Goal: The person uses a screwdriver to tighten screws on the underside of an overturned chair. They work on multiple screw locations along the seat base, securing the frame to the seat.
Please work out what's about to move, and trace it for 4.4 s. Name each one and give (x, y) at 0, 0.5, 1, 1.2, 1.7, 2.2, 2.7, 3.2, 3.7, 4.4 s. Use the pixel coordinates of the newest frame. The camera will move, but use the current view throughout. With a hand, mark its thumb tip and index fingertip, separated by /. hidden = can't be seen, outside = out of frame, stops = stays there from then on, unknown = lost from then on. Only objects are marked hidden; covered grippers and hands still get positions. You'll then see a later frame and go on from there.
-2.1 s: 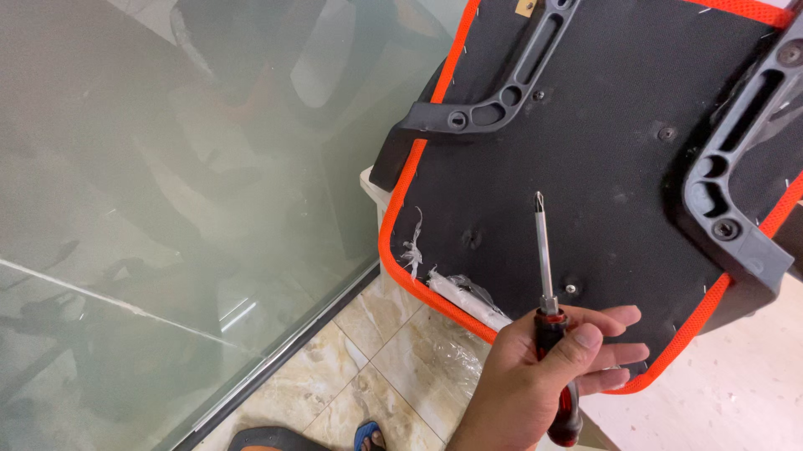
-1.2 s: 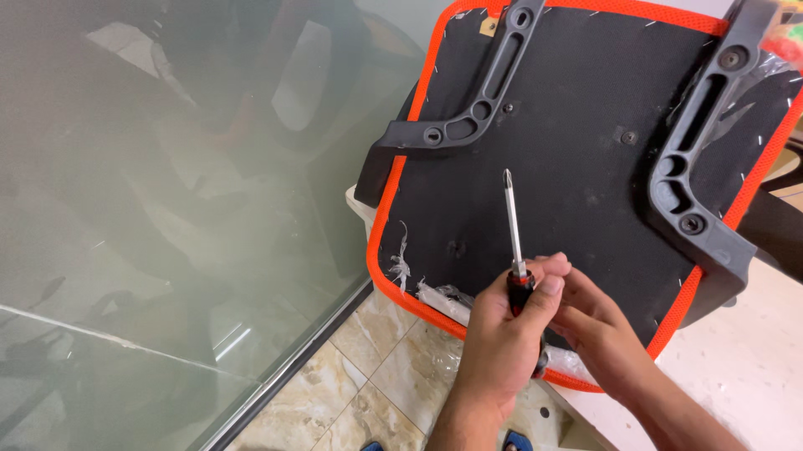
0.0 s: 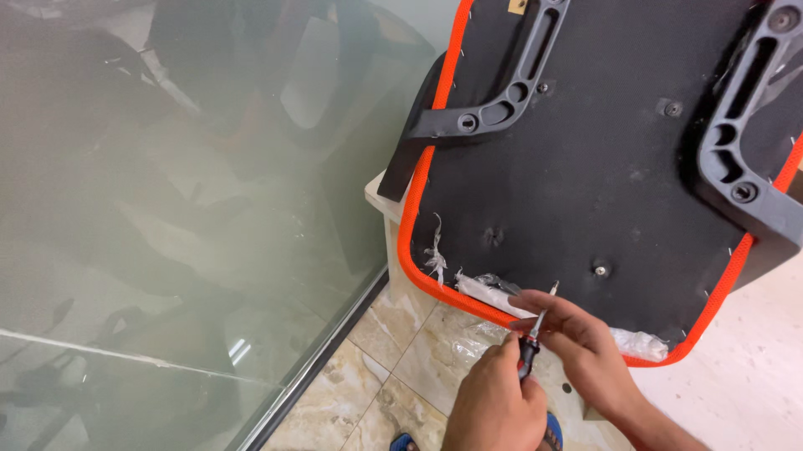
red and black screwdriver: (531, 342) (558, 356) (577, 325) (579, 328) (573, 323) (578, 316) (571, 313) (572, 309) (573, 312) (569, 314)
small silver screw: (601, 269) (601, 269) (601, 269) (601, 269) (586, 264) (584, 262) (587, 263) (586, 261) (586, 266) (587, 270)
left hand: (532, 377)/(514, 329) (567, 384)/(546, 352) (592, 368)/(560, 324) (592, 374)/(561, 327) (583, 368)/(553, 321) (591, 363)/(557, 318) (581, 343)/(561, 337) (584, 356)/(565, 320) (572, 347)/(559, 339) (583, 356)/(543, 359)
right hand: (548, 336)/(524, 295) (582, 302)/(564, 294) (584, 273)/(560, 275) (593, 271)/(561, 275) (590, 271)/(560, 272) stops

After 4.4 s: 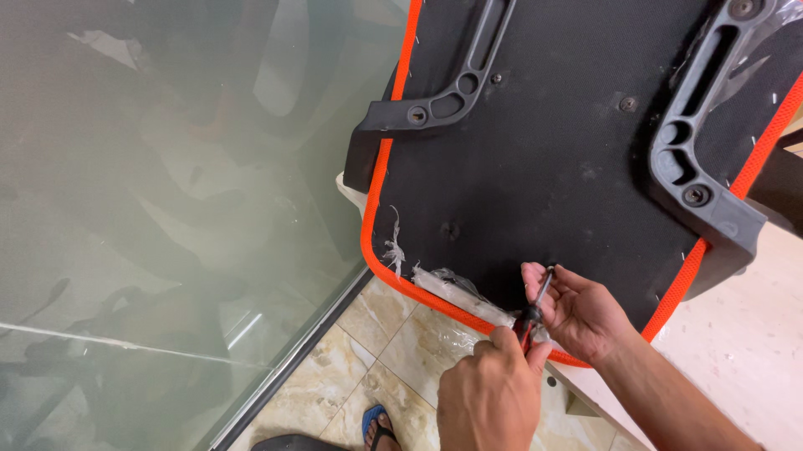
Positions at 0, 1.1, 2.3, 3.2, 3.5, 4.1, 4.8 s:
left hand: (543, 356)/(503, 358) (543, 341)/(514, 344) (549, 345)/(533, 346) (546, 342)/(517, 343) (539, 341)/(517, 335) (530, 352)/(521, 343) (534, 342)/(511, 345)

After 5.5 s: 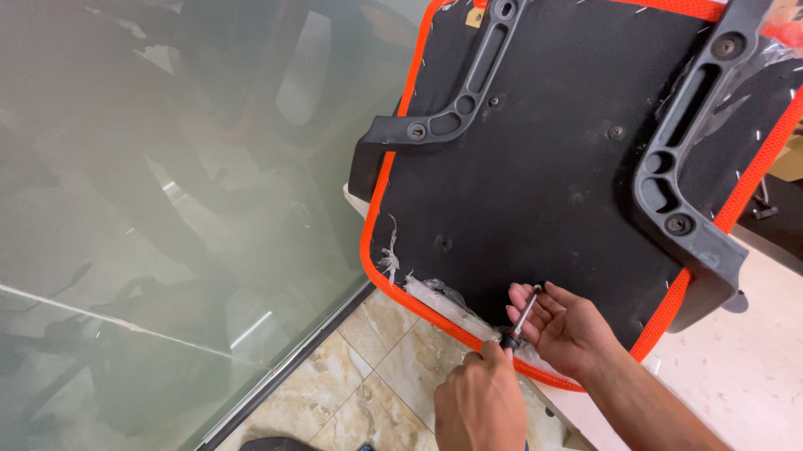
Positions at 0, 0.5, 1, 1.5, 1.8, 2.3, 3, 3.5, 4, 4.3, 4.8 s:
red and black screwdriver: (512, 337) (519, 337) (517, 337) (513, 329) (513, 330) (502, 336) (516, 334) (519, 335) stops
left hand: (509, 355)/(492, 363) (509, 380)/(499, 349) (511, 375)/(496, 340) (513, 359)/(492, 333) (516, 377)/(492, 332) (496, 374)/(479, 340) (519, 365)/(498, 347) (512, 373)/(498, 349) (542, 381)/(520, 341) (529, 368)/(502, 340) (534, 370)/(500, 357)

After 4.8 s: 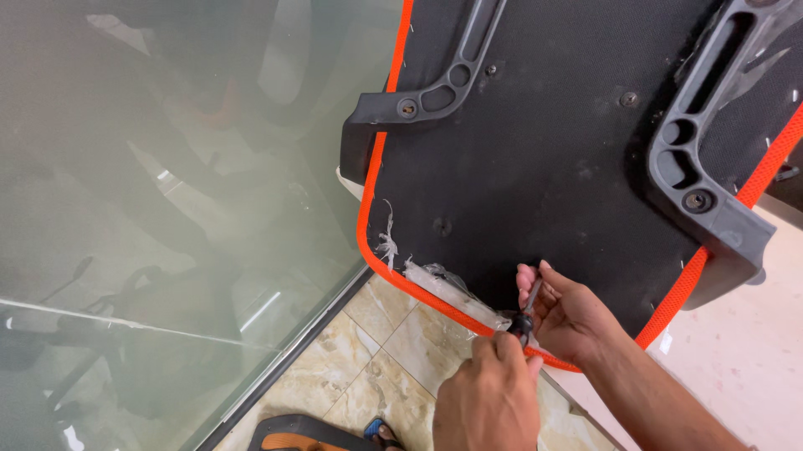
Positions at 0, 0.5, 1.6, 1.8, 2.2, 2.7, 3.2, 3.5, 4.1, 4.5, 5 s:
left hand: (533, 364)/(499, 350) (537, 375)/(508, 345) (520, 369)/(494, 369) (542, 396)/(495, 350) (524, 384)/(504, 359) (526, 397)/(494, 362) (543, 410)/(505, 357) (514, 367)/(538, 371) (553, 395)/(504, 349) (527, 373)/(508, 360) (525, 378)/(488, 358)

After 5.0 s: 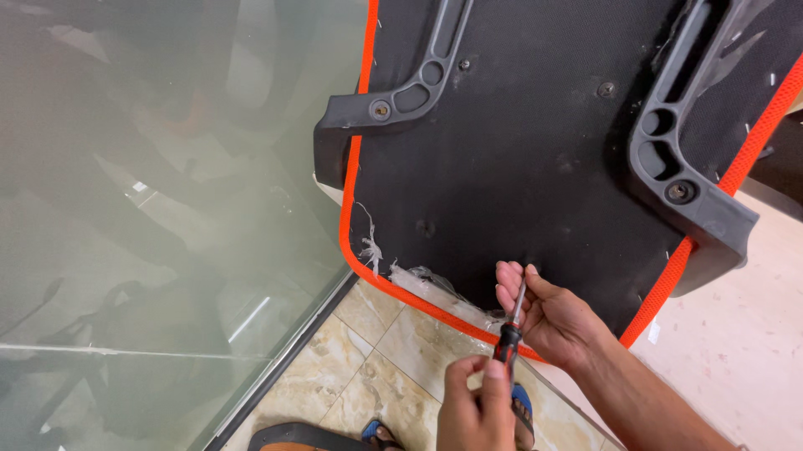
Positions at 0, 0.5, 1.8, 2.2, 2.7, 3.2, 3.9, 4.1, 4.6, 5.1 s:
left hand: (519, 381)/(481, 362) (520, 400)/(484, 369) (525, 371)/(515, 378) (516, 372)/(511, 379) (515, 380)/(517, 378) (518, 379)/(497, 379) (534, 391)/(496, 370) (511, 382)/(505, 387) (499, 375)/(490, 376) (504, 349)/(496, 361)

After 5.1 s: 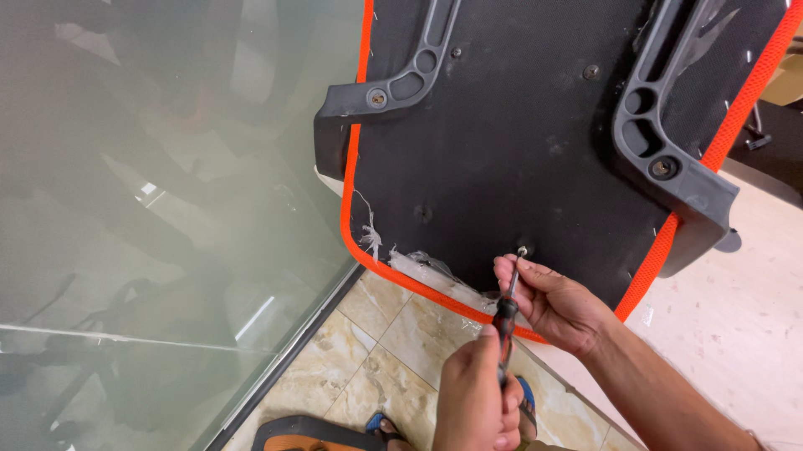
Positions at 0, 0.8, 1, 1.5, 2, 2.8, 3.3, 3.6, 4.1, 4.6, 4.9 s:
left hand: (500, 327)/(492, 341) (513, 340)/(477, 330) (489, 332)/(476, 342) (527, 349)/(502, 348) (527, 344)/(503, 339) (530, 356)/(501, 346) (527, 348)/(506, 337) (526, 356)/(498, 324) (529, 353)/(502, 327) (505, 369)/(503, 342) (540, 377)/(491, 362)

